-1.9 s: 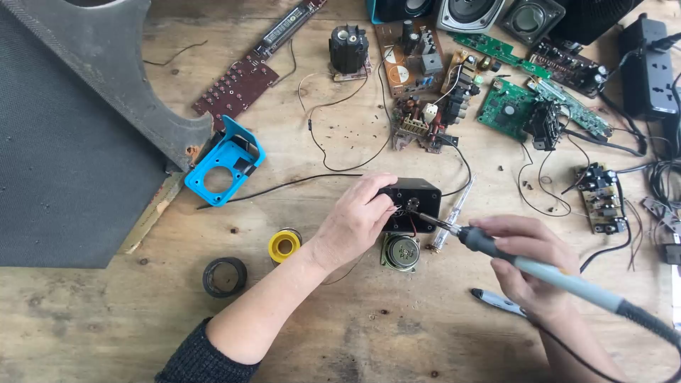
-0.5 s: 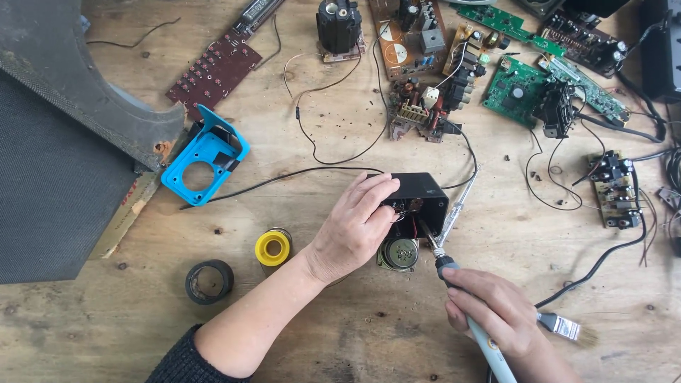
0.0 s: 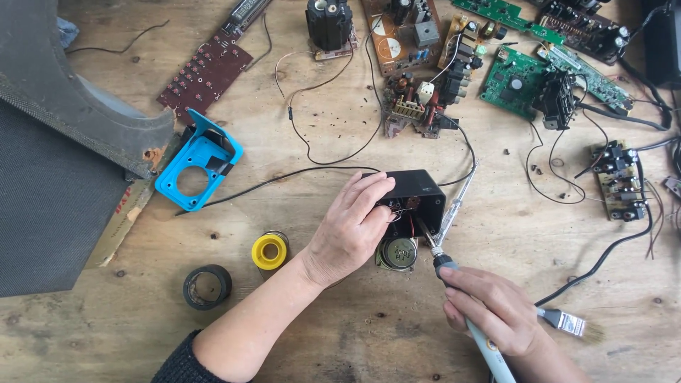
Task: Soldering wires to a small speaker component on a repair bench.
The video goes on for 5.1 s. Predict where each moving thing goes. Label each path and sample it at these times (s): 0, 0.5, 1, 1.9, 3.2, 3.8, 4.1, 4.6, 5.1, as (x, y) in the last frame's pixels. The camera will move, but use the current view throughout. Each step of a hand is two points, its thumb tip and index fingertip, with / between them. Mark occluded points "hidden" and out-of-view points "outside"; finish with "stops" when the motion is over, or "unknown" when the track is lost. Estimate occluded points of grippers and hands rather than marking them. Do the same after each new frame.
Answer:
grey-handled soldering iron: (477, 330) (479, 330) (479, 329) (480, 329) (478, 331) (480, 328) (480, 328) (481, 327) (490, 325)
right hand: (447, 304)/(447, 291) (449, 303)/(449, 292) (449, 303)/(449, 290) (449, 300)/(449, 289) (446, 300)/(446, 289) (448, 299)/(449, 287) (451, 299)/(451, 287) (452, 297)/(451, 285) (459, 295)/(457, 285)

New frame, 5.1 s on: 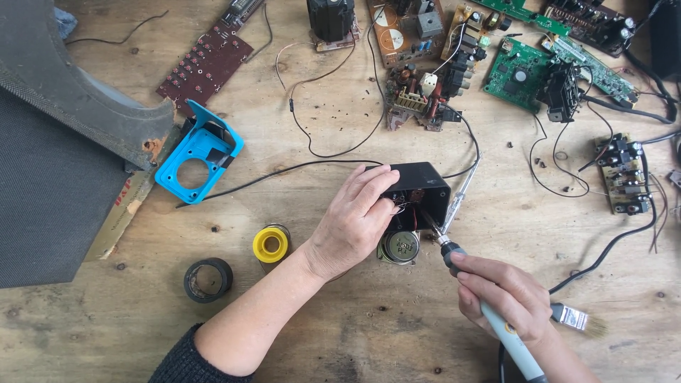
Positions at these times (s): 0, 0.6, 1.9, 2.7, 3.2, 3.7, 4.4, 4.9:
grey-handled soldering iron: (494, 317) (506, 296) (518, 280) stops
right hand: (462, 288)/(460, 277) (458, 261)/(459, 256) (479, 243)/(472, 247) stops

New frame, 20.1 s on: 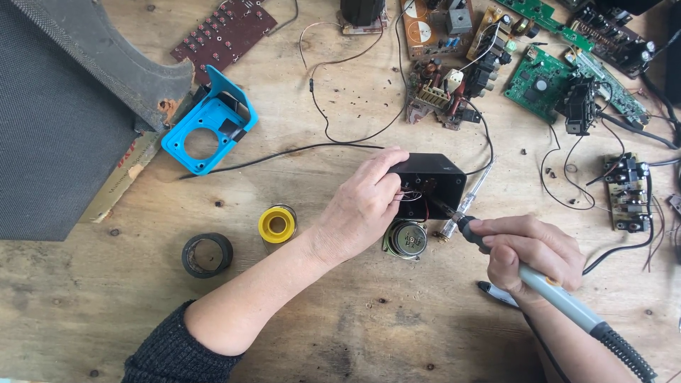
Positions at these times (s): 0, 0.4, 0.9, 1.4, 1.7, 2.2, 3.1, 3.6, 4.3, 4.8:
grey-handled soldering iron: (532, 277) (532, 278) (530, 279) (539, 284) (533, 281) (532, 279) (531, 279) (516, 284) (540, 259) (527, 277)
right hand: (504, 244)/(490, 245) (501, 247)/(489, 248) (498, 244)/(486, 245) (510, 250)/(497, 251) (502, 248)/(489, 248) (503, 248)/(491, 251) (501, 249)/(490, 247) (486, 253)/(476, 249) (505, 224)/(490, 232) (488, 243)/(479, 244)

